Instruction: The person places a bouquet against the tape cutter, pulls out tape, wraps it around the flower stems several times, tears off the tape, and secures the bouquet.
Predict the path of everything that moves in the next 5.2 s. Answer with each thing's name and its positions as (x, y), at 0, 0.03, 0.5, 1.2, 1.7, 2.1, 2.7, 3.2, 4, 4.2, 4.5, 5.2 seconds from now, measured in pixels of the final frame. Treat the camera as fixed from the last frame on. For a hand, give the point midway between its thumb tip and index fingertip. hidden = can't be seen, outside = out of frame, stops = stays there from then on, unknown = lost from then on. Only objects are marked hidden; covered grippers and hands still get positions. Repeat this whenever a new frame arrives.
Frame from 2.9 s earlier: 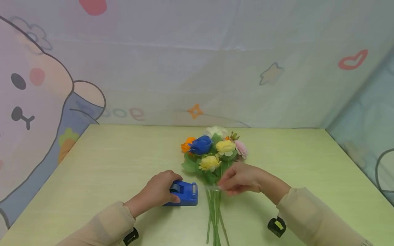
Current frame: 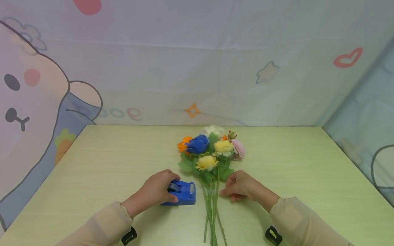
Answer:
left hand: (186, 185) (186, 185) (205, 192) (211, 198) (221, 197) stops
right hand: (227, 186) (227, 187) (227, 186) (225, 183) (221, 184) (221, 184) (219, 183) (219, 184) (216, 184) (216, 185) (216, 184) (215, 181)

